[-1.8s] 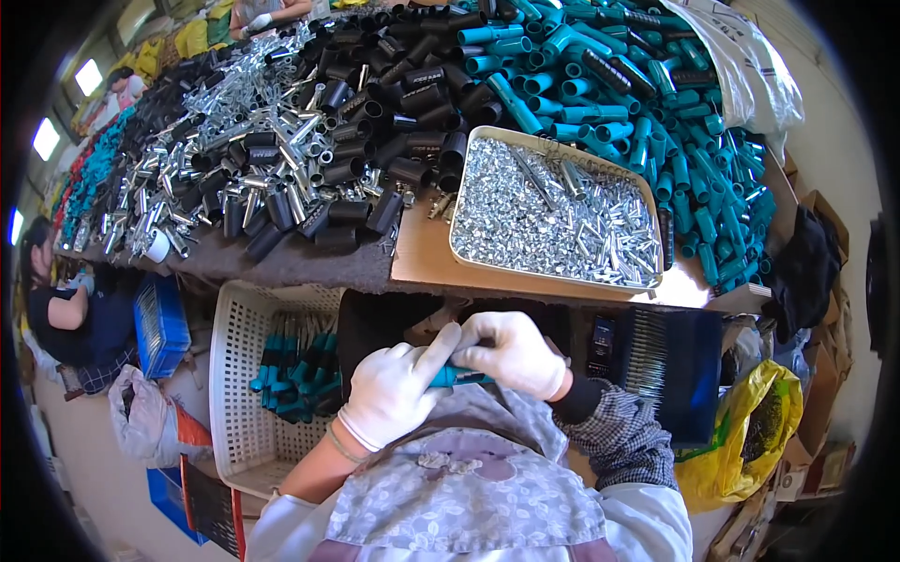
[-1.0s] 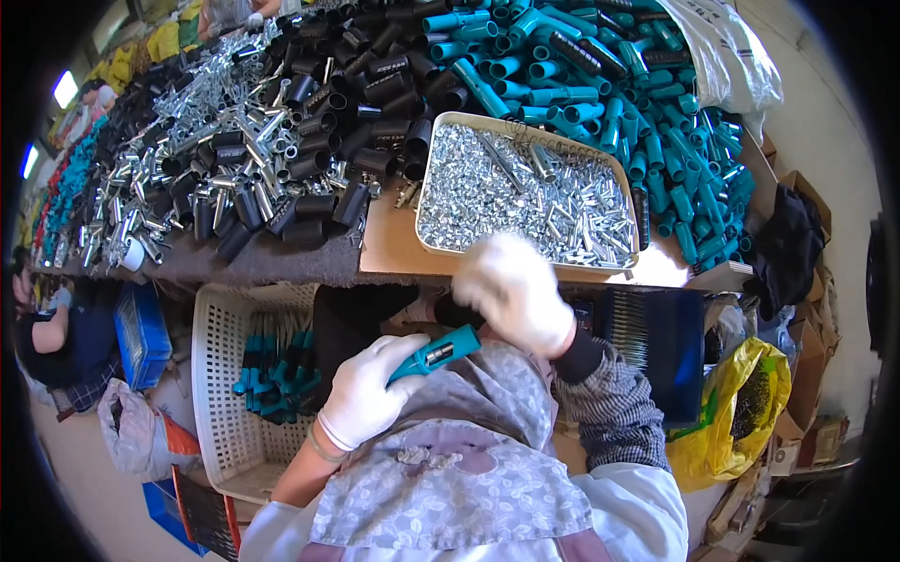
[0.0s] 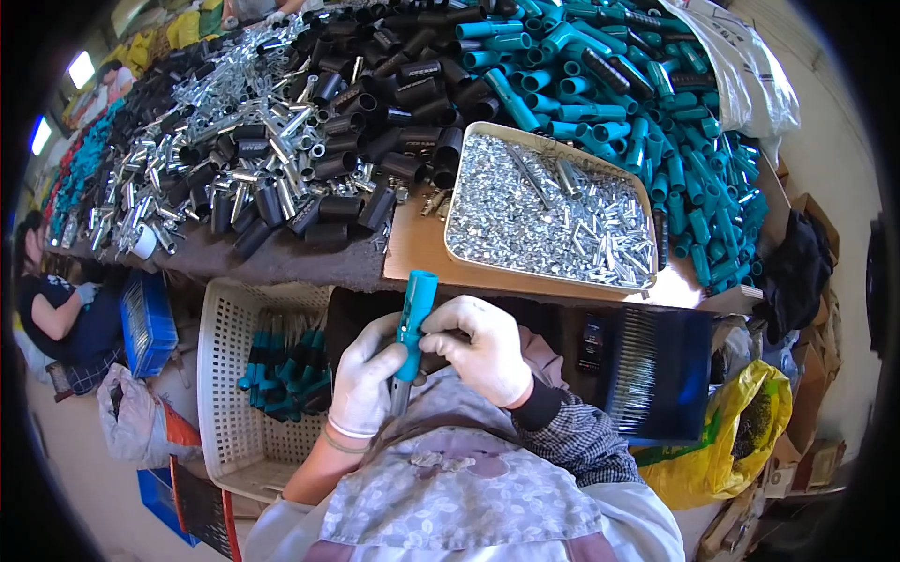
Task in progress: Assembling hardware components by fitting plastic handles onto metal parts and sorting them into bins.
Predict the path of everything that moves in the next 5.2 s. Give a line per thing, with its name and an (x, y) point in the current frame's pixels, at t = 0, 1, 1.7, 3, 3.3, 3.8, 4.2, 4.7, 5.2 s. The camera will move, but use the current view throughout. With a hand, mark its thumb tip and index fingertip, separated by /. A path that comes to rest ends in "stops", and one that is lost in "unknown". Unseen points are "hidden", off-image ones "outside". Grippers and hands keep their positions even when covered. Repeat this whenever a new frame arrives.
teal tube with metal core: (412, 329) (317, 333) (403, 342) (431, 380) (432, 384) (439, 381) (440, 391) (422, 374) (389, 336)
black plastic sleeve: (339, 208) (308, 215) (440, 275) (469, 371) (469, 374) (478, 370) (483, 381) (465, 359) (414, 310)
left hand: (401, 350)/(411, 321) (297, 342)/(318, 319) (387, 361)/(402, 337) (458, 396)/(443, 357) (459, 401)/(446, 362) (471, 396)/(457, 357) (469, 407)/(472, 364) (451, 389)/(450, 339) (432, 348)/(407, 307)
right hand: (431, 339)/(435, 328) (328, 251)/(326, 225) (444, 279)/(438, 248) (667, 247)/(665, 243) (666, 244)/(664, 248) (628, 289)/(628, 269) (514, 391)/(511, 373) (523, 354)/(521, 340) (577, 44)/(586, 34)

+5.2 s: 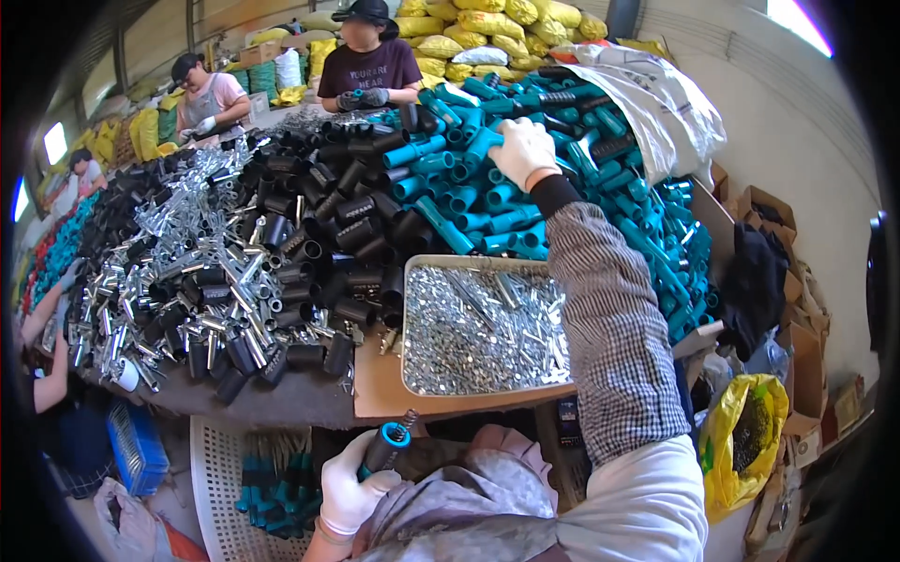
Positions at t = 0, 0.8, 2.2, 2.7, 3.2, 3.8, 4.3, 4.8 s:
teal tube with metal core: (368, 468) (368, 485) (359, 534) (388, 530) hidden hidden (406, 512) (461, 459)
black plastic sleeve: (384, 448) (389, 462) (403, 521) (414, 528) (371, 488) (407, 514) (432, 509) (480, 499)
teal pistol-grip handle: (488, 142) (478, 360) (475, 452) (492, 507) (399, 467) (438, 517) (475, 513) (496, 522)
left hand: (407, 474)/(380, 439) (413, 489)/(385, 447) (401, 540)/(406, 511) (400, 528)/(393, 510) (395, 496)/(374, 491) (423, 518)/(408, 505) (415, 518)/(408, 500) (379, 339)/(376, 339)
right hand: (493, 147)/(501, 132) (490, 374)/(490, 322) (466, 509)/(434, 512) (530, 465)/(471, 465) (442, 531)/(419, 525) (454, 524)/(424, 514) (433, 493)/(425, 478) (459, 486)/(434, 460)

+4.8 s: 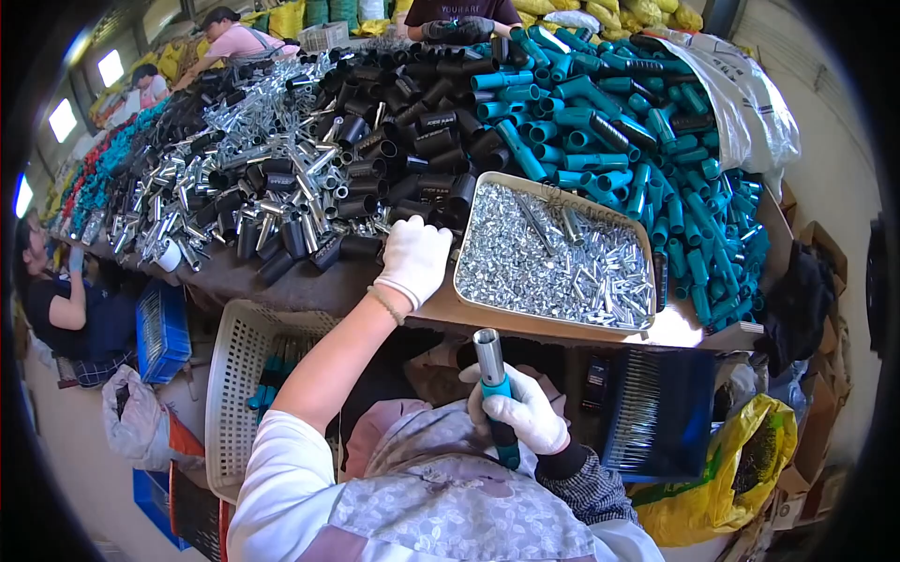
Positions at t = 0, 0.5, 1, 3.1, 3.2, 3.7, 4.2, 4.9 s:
teal tube with metal core: (494, 377) (464, 377) (470, 401) (472, 394) (473, 389) (450, 413) (460, 415) (462, 396)
teal pistol-grip handle: (509, 454) (544, 393) (539, 401) hidden hidden (544, 406) (535, 403) (528, 386)
short metal nozzle fitting: hidden (418, 347) (433, 392) (426, 371) (426, 361) (402, 403) (413, 409) (464, 394)
left hand: (439, 247)/(435, 247) (396, 340)/(401, 331) (417, 397)/(432, 386) (421, 255)/(423, 241) (411, 274)/(413, 257) (395, 411)/(393, 394) (415, 431)/(426, 421) (416, 400)/(410, 379)
right hand: (486, 403)/(465, 374) (457, 395)/(453, 345) (459, 413)/(452, 392) (463, 410)/(461, 393) (460, 403)/(460, 382) (440, 425)/(443, 400) (445, 429)/(445, 406) (444, 409)/(443, 380)

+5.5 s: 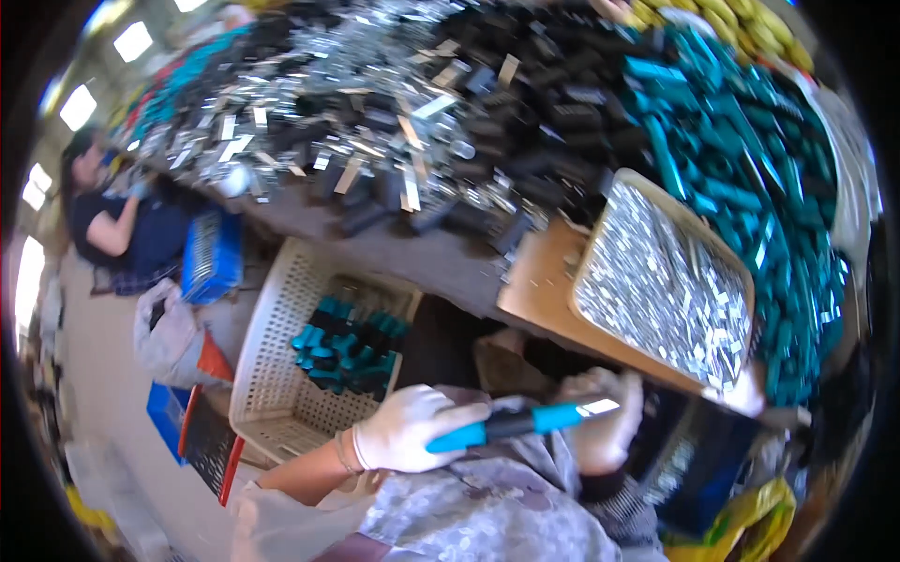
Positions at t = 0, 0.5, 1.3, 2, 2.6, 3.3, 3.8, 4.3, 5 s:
teal tube with metal core: (557, 416) (515, 391) hidden hidden hidden (379, 298) (342, 312) hidden hidden
black plastic sleeve: (509, 424) (498, 398) (526, 383) hidden hidden (339, 304) (336, 325) hidden hidden
teal pistol-grip handle: (456, 438) hidden hidden hidden hidden (287, 316) (328, 348) hidden hidden
left hand: (464, 446)/(489, 410) (507, 414)/(501, 389) (527, 398)/(528, 374) (523, 385)/(511, 374) (520, 384)/(514, 370) (289, 338)/(289, 318) (339, 353)/(332, 353) (372, 316)/(372, 291) (423, 117)/(412, 115)
right hand: (627, 370)/(602, 379) (497, 326)/(496, 318) (474, 331)/(470, 322) (509, 340)/(510, 330) (503, 337)/(507, 326) (573, 371)/(558, 362) (545, 372)/(535, 366) (520, 360)/(506, 349) (461, 146)/(467, 148)

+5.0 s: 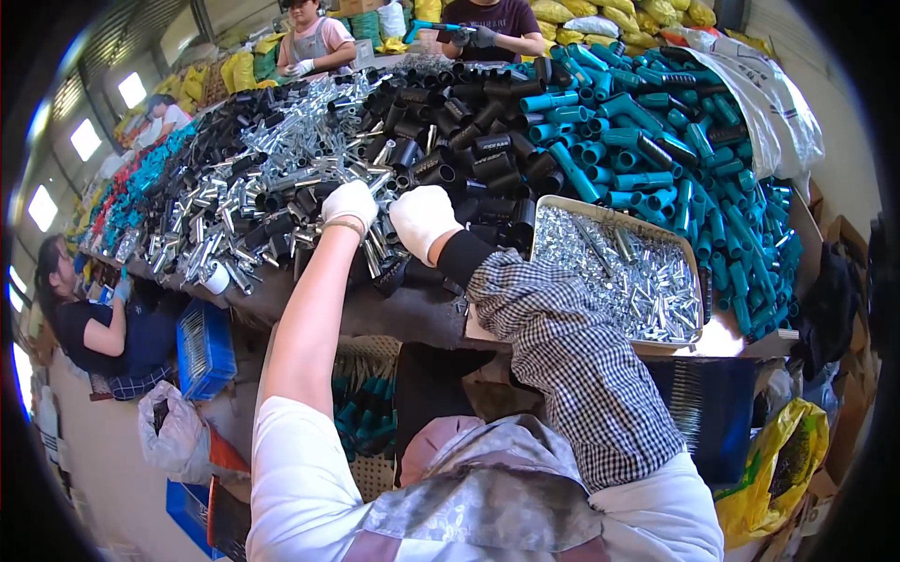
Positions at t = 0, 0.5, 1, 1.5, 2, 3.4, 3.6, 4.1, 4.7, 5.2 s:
metal barrel tube: hidden hidden (445, 328) (481, 394) (469, 394) (508, 433) (501, 428) (502, 425) (477, 409) (473, 401)
long flat metal piece: hidden (557, 189) (572, 358) hidden hidden hidden hidden hidden hidden hidden
thin metal rod: hidden hidden hidden hidden hidden hidden hidden hidden (525, 418) (496, 418)
left hand: (369, 198)/(360, 198) (369, 201)/(361, 196) (464, 330)/(456, 307) (496, 408)/(487, 389) (474, 387)/(461, 373) (515, 441)/(517, 419) (505, 437)/(505, 414) (505, 433)/(500, 413) (486, 424)/(477, 399) (476, 416)/(468, 396)
right hand: (405, 216)/(410, 216) (570, 246)/(557, 231) (526, 381)/(531, 365) (561, 291)/(568, 273) (614, 220)/(614, 204) (664, 422)/(664, 422) (668, 448)/(666, 448) (668, 451)/(668, 449) (527, 424)/(514, 406) (514, 428)/(509, 417)

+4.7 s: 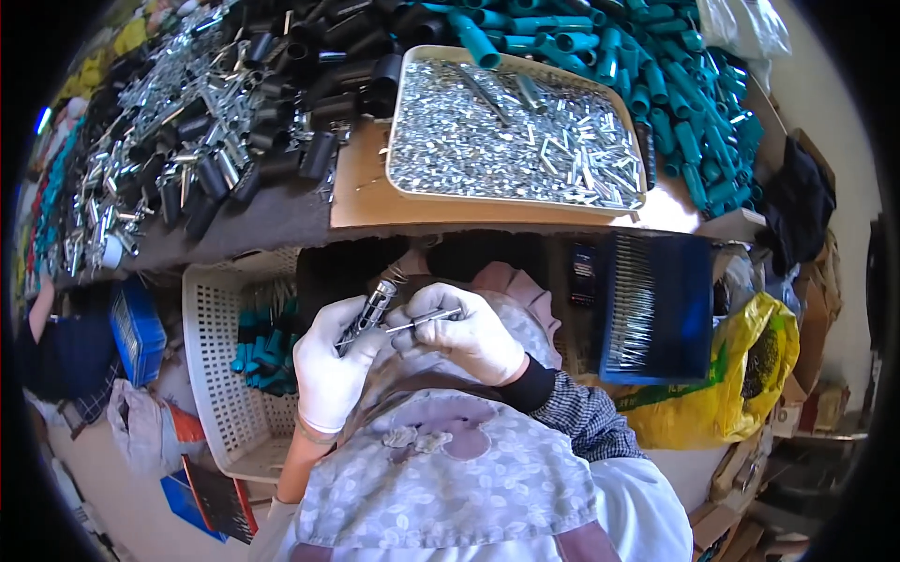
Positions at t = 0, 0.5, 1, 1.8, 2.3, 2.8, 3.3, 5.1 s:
metal barrel tube: (364, 318) (358, 308) (373, 349) (384, 355) (388, 340) (404, 329) (382, 332) (397, 372)
thin metal rod: (422, 320) (390, 325) (468, 298) (447, 328) hidden hidden hidden hidden
teal plastic tube: (474, 39) (474, 39) (474, 39) (474, 39) (474, 39) (474, 39) (472, 38) (432, 357)
left hand: (378, 335)/(362, 305) (364, 327)/(352, 303) (378, 364)/(372, 330) (405, 371)/(393, 344) (406, 352)/(392, 328) (402, 352)/(394, 327) (392, 345)/(376, 326) (415, 391)/(418, 339)
right hand: (425, 329)/(406, 306) (412, 334)/(406, 321) (488, 301)/(481, 290) (433, 347)/(438, 319) (456, 320)/(442, 311) (450, 323)/(433, 316) (490, 63)/(507, 40) (448, 357)/(436, 344)

